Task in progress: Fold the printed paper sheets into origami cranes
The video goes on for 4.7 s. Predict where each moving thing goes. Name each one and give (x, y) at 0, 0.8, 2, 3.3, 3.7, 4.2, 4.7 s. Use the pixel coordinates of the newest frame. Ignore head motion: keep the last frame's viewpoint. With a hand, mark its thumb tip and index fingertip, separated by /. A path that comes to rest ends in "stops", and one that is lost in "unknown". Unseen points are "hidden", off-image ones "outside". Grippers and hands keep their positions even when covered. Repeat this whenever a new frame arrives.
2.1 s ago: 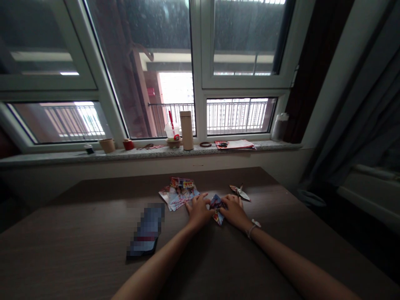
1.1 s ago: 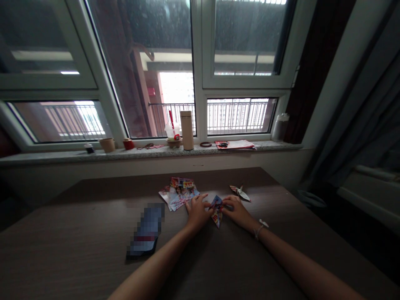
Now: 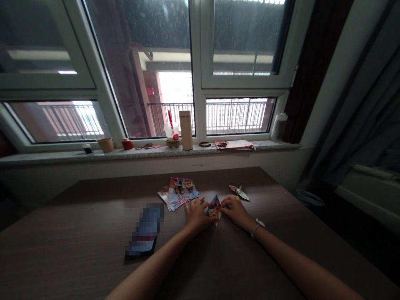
left hand: (217, 218)/(211, 206) (219, 220)/(213, 207) (220, 222)/(214, 209) (209, 208)/(211, 207) stops
right hand: (219, 208)/(220, 209) (220, 204)/(220, 204) (222, 197)/(221, 199) (224, 205)/(223, 206) (222, 207)/(221, 208) (221, 207)/(220, 209) (218, 208)/(221, 209)

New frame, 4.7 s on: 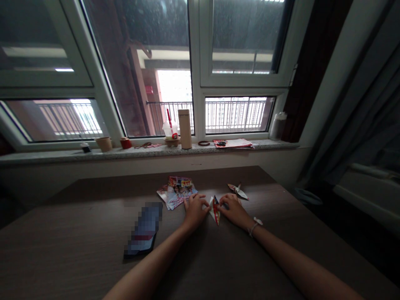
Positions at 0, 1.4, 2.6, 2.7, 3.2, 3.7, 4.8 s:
partly folded printed origami paper: (215, 209) (217, 212) (217, 213) (217, 214) (216, 216) stops

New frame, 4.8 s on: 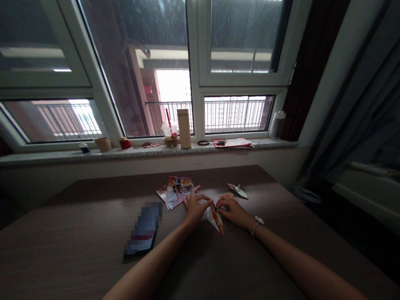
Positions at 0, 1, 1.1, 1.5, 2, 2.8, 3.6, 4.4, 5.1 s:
partly folded printed origami paper: (215, 217) (214, 212) stops
left hand: (210, 201)/(210, 201) (208, 204)/(207, 204) (209, 206)/(207, 209) (210, 210)/(210, 209) (212, 209)/(212, 208) (210, 214)/(211, 209) (216, 219)/(213, 207) (211, 219)/(210, 207) (206, 207)/(207, 207)
right hand: (216, 210)/(215, 211) (221, 209)/(220, 210) (222, 208)/(220, 211) (216, 208)/(219, 209) (216, 208)/(216, 206) (219, 215)/(216, 208) (218, 215)/(216, 206) (218, 228)/(216, 207) (218, 206)/(219, 208)

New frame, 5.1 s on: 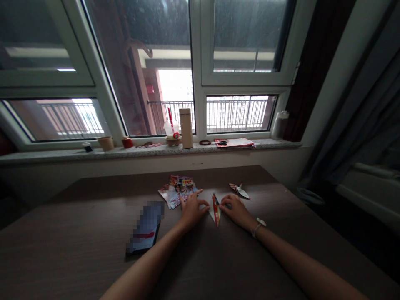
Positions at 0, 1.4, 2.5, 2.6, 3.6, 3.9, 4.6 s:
left hand: (207, 207)/(209, 207) (212, 207)/(210, 206) (209, 209)/(209, 206) (209, 209)/(210, 206) (213, 213)/(212, 208) stops

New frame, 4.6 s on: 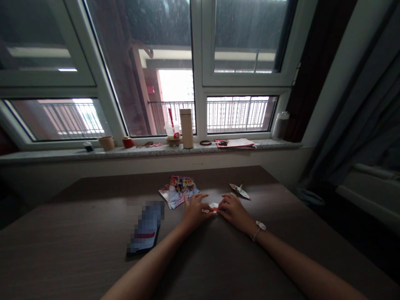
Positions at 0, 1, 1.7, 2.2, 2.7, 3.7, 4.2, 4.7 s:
left hand: (214, 215)/(213, 212) (212, 209)/(211, 210) (212, 210)/(212, 210) (211, 211)/(211, 209) (209, 212)/(211, 209) (209, 212)/(211, 209) (211, 210)/(213, 203) (213, 211)/(212, 205)

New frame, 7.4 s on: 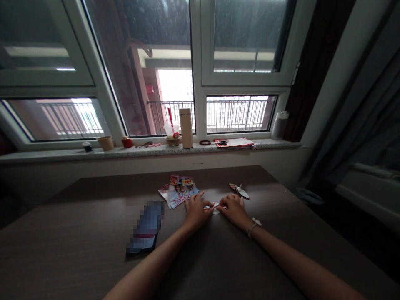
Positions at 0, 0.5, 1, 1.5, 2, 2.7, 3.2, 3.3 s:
right hand: (217, 205)/(219, 209) (217, 205)/(220, 209) (217, 205)/(220, 209) (218, 207)/(219, 207) (221, 207)/(218, 206) (222, 208)/(219, 205) (224, 206)/(217, 202) (222, 204)/(217, 200)

